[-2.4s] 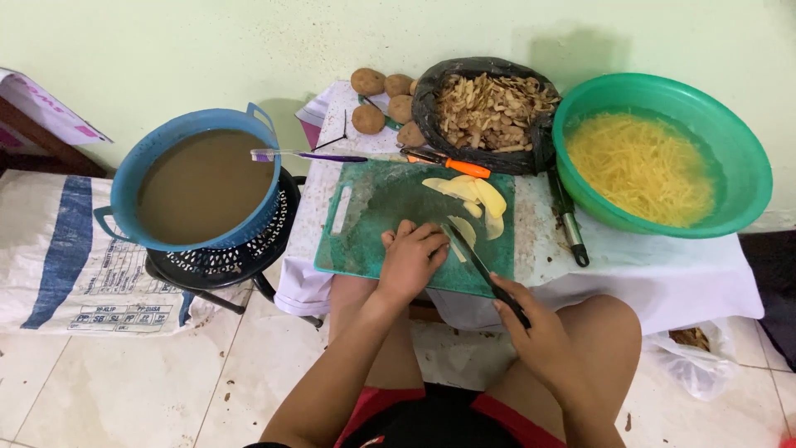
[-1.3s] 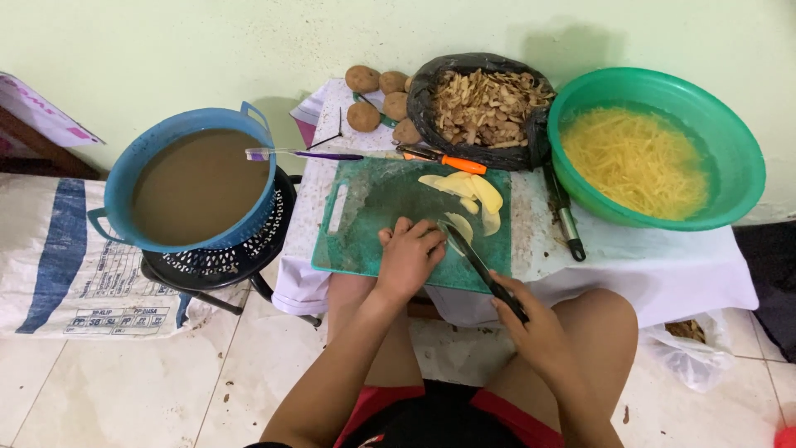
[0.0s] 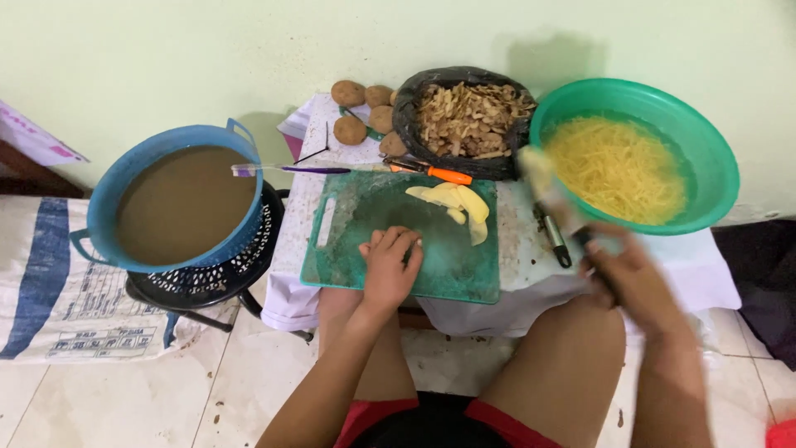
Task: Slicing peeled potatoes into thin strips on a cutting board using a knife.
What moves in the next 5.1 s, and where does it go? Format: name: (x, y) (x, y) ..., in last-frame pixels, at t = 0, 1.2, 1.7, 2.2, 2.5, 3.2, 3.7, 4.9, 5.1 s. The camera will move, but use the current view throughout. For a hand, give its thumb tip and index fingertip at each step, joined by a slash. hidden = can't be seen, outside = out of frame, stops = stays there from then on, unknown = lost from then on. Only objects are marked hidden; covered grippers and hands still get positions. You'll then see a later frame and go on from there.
black-handled kitchen knife: (572, 225) (642, 175) (607, 215) (587, 237) (588, 243) (478, 269) (469, 277) (465, 272) (459, 266)
peeled potato slice: (473, 204) (471, 200) (472, 213) (472, 213) (472, 210) (437, 244) stops
left hand: (419, 246)/(420, 236) (466, 226)/(466, 210) (469, 230)/(474, 207) (473, 229)/(473, 209) (472, 214)/(470, 205) (436, 232)/(434, 227) (435, 253)/(438, 244) (434, 253)/(436, 245) (438, 250)/(435, 252)
right hand: (596, 248)/(591, 228) (651, 197)/(657, 182) (618, 246)/(622, 227) (601, 267)/(602, 246) (602, 276)/(602, 254) (488, 290)/(486, 274) (476, 309)/(475, 277) (473, 303)/(468, 271) (469, 288)/(461, 262)

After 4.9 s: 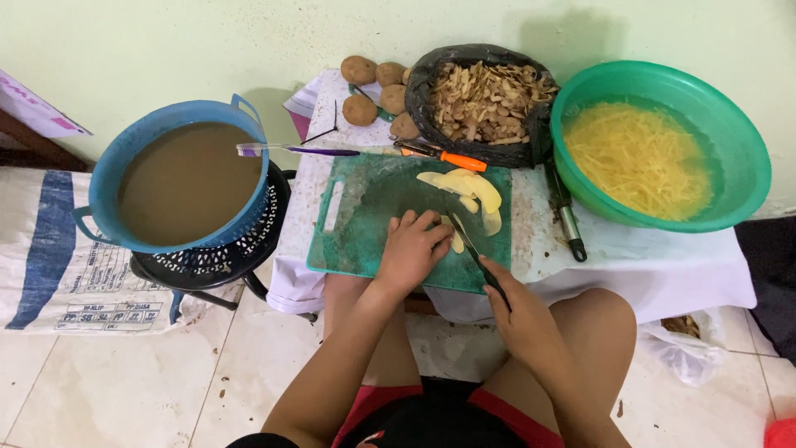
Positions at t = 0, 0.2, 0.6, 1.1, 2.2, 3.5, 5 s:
black-handled kitchen knife: (479, 261) (473, 255) (484, 269) (477, 261) (478, 261) (468, 250) (488, 277)
right hand: (486, 292)/(482, 260) (484, 278)/(475, 251) (496, 308)/(491, 272) (489, 296)/(482, 260) (492, 297)/(485, 260) (481, 281)/(475, 251) (510, 323)/(503, 287)

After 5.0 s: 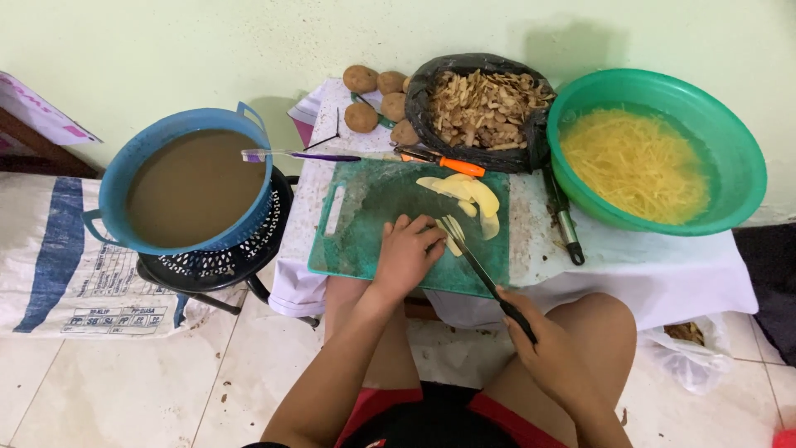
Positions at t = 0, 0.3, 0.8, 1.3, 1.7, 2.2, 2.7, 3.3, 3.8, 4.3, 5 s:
black-handled kitchen knife: (488, 281) (477, 259) (475, 259) (486, 280) (475, 259) (488, 277) (473, 255) (482, 277) (472, 252) (465, 249) (475, 257)
right hand: (510, 327)/(502, 292) (494, 284)/(482, 260) (490, 282)/(479, 257) (504, 322)/(498, 290) (487, 291)/(478, 260) (505, 316)/(497, 284) (488, 274)/(474, 249) (499, 300)/(486, 273) (487, 274)/(475, 248) (479, 270)/(469, 249) (491, 279)/(478, 255)

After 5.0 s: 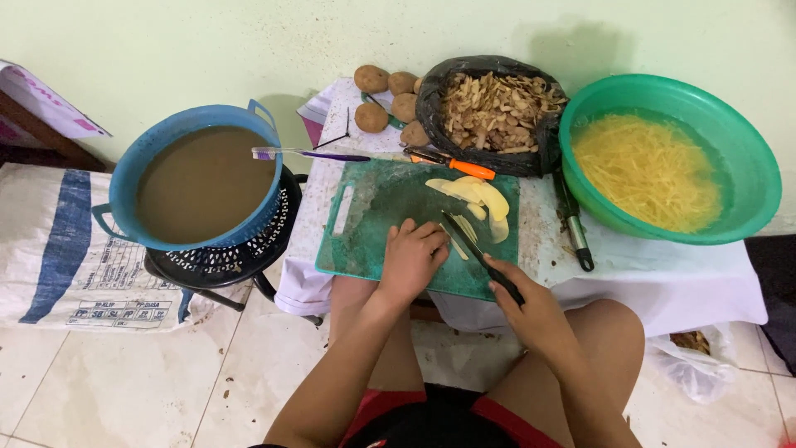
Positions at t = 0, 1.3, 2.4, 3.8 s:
black-handled kitchen knife: (483, 258) (482, 259) (480, 268) (507, 271)
right hand: (498, 281)/(485, 255) (497, 294)/(489, 264) (493, 290)/(484, 266) (524, 283)/(508, 262)

